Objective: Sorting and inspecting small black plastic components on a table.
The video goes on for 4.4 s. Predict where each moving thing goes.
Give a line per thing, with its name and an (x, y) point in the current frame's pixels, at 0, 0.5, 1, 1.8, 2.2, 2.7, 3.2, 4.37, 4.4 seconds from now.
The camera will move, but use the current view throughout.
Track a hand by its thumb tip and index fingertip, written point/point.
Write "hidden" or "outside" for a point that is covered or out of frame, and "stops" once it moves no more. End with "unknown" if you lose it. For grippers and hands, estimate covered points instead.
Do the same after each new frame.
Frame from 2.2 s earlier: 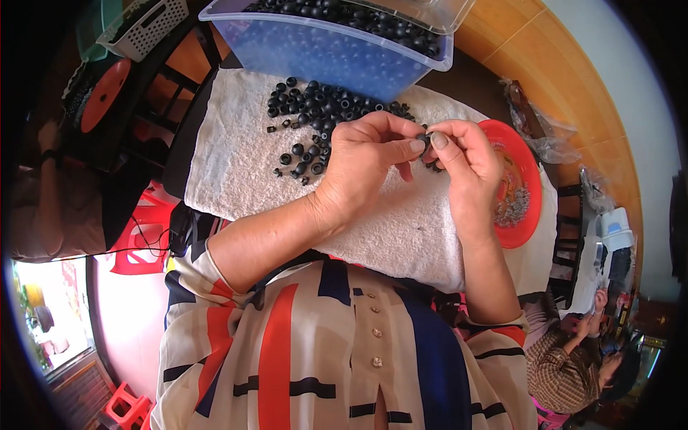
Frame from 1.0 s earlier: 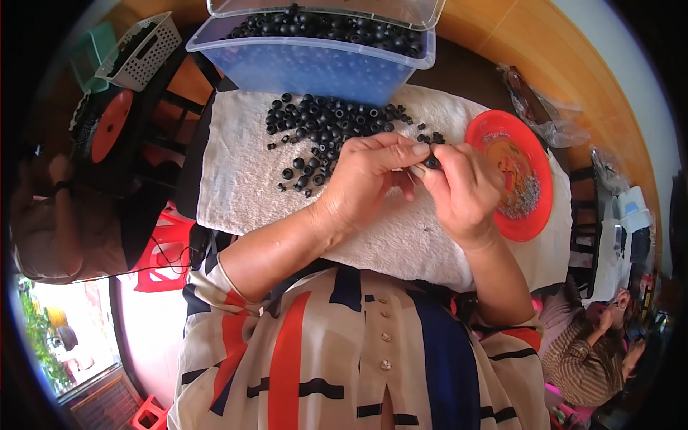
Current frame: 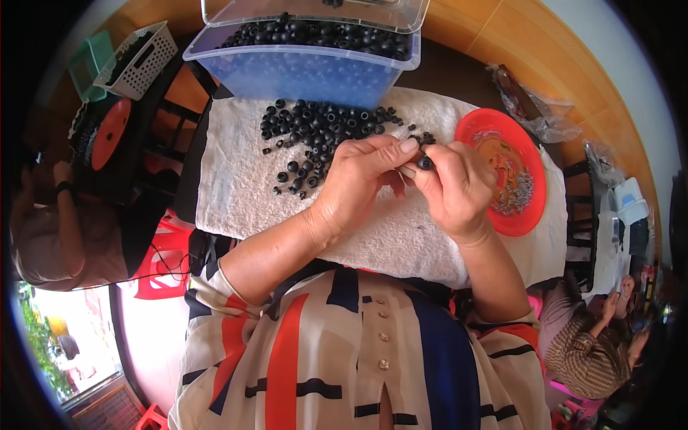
left hand: (405, 140)/(417, 158) (415, 163)/(421, 165) (410, 156)/(415, 154) (341, 81)/(334, 77) (253, 17)/(258, 4) (259, 27)/(259, 21) (274, 181)/(278, 170) (423, 156)/(432, 147) (422, 157)/(431, 148)
right hand: (419, 163)/(431, 151) (423, 168)/(434, 161) (419, 165)/(431, 149) (416, 165)/(428, 149) (425, 159)/(431, 155) (430, 156)/(435, 155) (435, 156)/(438, 154) (510, 158)/(507, 152) (507, 161)/(505, 155)

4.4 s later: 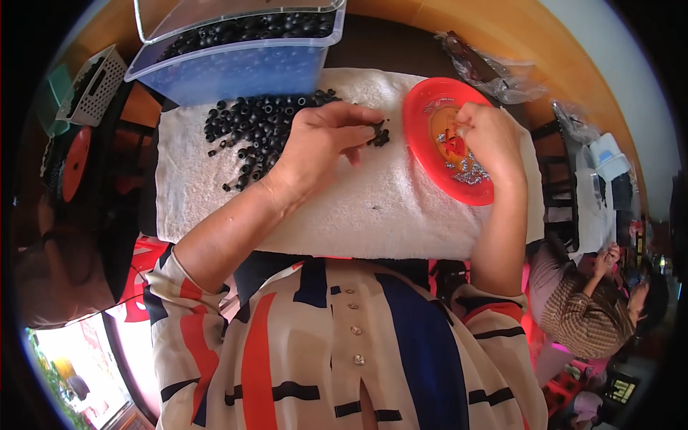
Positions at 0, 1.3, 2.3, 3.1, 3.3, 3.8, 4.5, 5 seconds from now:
black plastic cap: (377, 129) (381, 136) (361, 123) (396, 185) (383, 144) (367, 119) hidden hidden
small black plastic insert: hidden hidden hidden hidden (373, 93) (377, 114) hidden hidden
left hand: (366, 133)/(376, 122) (371, 138)/(379, 132) (351, 121)/(360, 117) (392, 187)/(400, 181) (376, 148)/(383, 141) (356, 119)/(366, 113) (330, 94)/(343, 92) (335, 101)/(345, 99)
right hand: (466, 126)/(463, 120) (409, 128)/(401, 118) (380, 132)/(372, 117) (366, 100)/(359, 97) (381, 95)/(370, 89) (388, 112)/(383, 104) (333, 158)/(330, 149) (348, 146)/(344, 137)

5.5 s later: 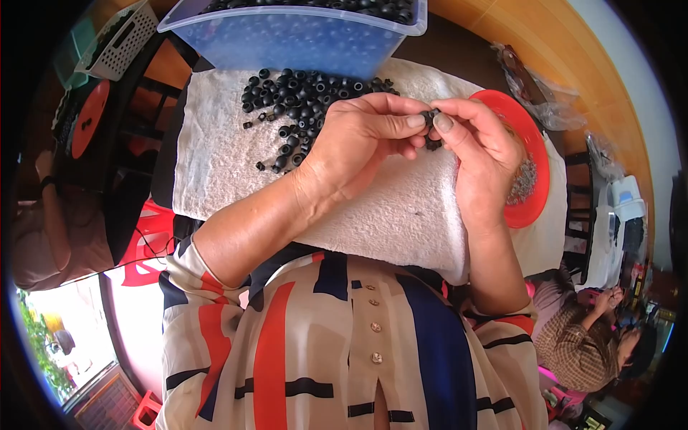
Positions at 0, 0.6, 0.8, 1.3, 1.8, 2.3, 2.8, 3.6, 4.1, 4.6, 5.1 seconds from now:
black plastic cap: (427, 118) (423, 116) (425, 119) (430, 126) (436, 133) hidden hidden hidden hidden hidden hidden
left hand: (414, 114)/(424, 111) (409, 114)/(418, 110) (413, 120)/(421, 116) (407, 113)/(429, 129) (423, 132)/(428, 127) outside (255, 151)/(259, 139) (345, 140)/(355, 123) (434, 151)/(440, 145) (429, 143)/(438, 138) (425, 135)/(438, 135)
right hand: (440, 121)/(439, 108) (427, 131)/(432, 107) (421, 136)/(433, 112) (427, 136)/(445, 125) (431, 136)/(439, 121) (440, 126)/(453, 109) (451, 129)/(459, 115) (483, 154)/(485, 148) (504, 122)/(505, 118) (499, 133)/(492, 125) (488, 145)/(480, 136)

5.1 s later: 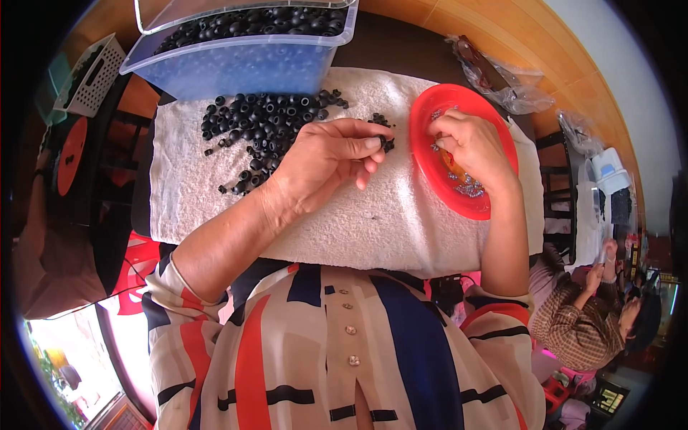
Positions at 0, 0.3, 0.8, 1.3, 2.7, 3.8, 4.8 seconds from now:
black plastic cap: (383, 141) (383, 139) (382, 135) (383, 137) (403, 191) (378, 125) (374, 131)
left hand: (373, 140)/(389, 137) (374, 136)/(389, 133) (374, 133)/(381, 131) (375, 134)/(386, 131) (398, 191)/(404, 186) (367, 124)/(376, 122) (366, 128)/(370, 127)
right hand: (447, 140)/(438, 131) (446, 134)/(442, 127) (397, 134)/(394, 130) (394, 126)/(390, 123) (385, 90)/(376, 82) (391, 126)/(388, 114) (387, 130)/(384, 117)

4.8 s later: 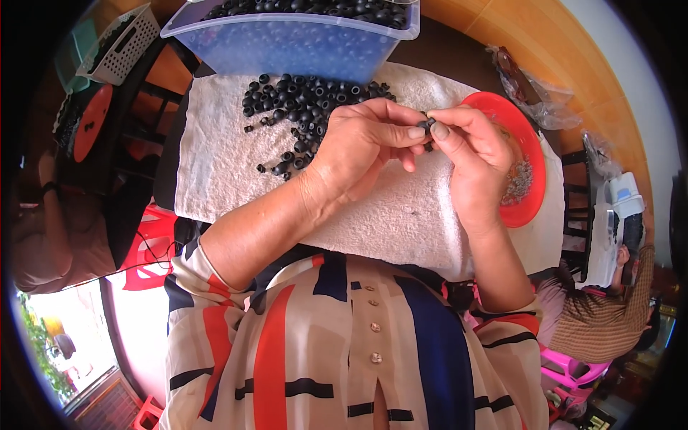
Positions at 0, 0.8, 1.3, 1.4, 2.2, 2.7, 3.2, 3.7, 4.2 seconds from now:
left hand: (418, 124)/(421, 124) (413, 124)/(422, 125) (410, 122)/(422, 130) (409, 117)/(423, 131) (331, 1)/outside (247, 141)/(245, 134) (280, 174)/(282, 158) (283, 150)/(294, 130) (426, 146)/(434, 134)
right hand: (439, 129)/(437, 116) (423, 139)/(435, 123) (424, 139)/(439, 126) (428, 139)/(443, 126) (437, 136)/(454, 116) (467, 129)/(479, 114) (478, 122)/(483, 112) (499, 142)/(501, 137) (494, 122)/(497, 111)

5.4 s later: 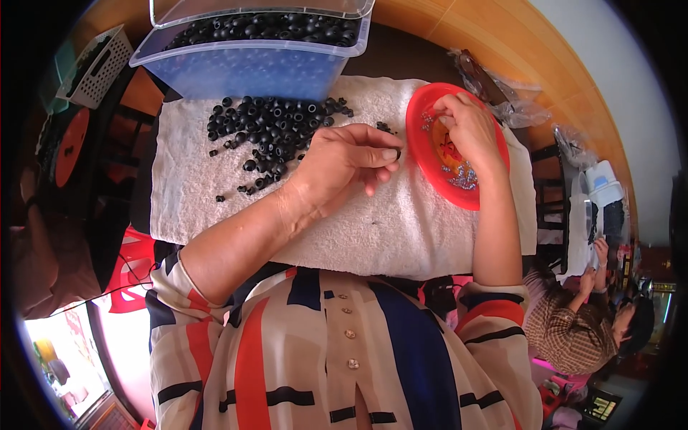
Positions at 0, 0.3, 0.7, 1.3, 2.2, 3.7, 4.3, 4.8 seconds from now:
black plastic cap: (397, 154) (393, 151) (392, 149) (394, 151) (390, 139) (414, 201) (411, 241) (411, 222)
left hand: (390, 151)/(399, 146) (386, 149)/(395, 145) (387, 149)/(392, 145) (387, 148)/(395, 146) (379, 136)/(388, 136) (408, 197)/(415, 193) (409, 246)/(415, 243) (403, 221)/(417, 216)
right hand: (447, 117)/(442, 109) (444, 122)/(439, 114) (449, 125)/(447, 117) (442, 122)/(433, 112) (422, 130)/(419, 123) (512, 155)/(515, 144) (500, 125)/(503, 114) (374, 164)/(378, 149)

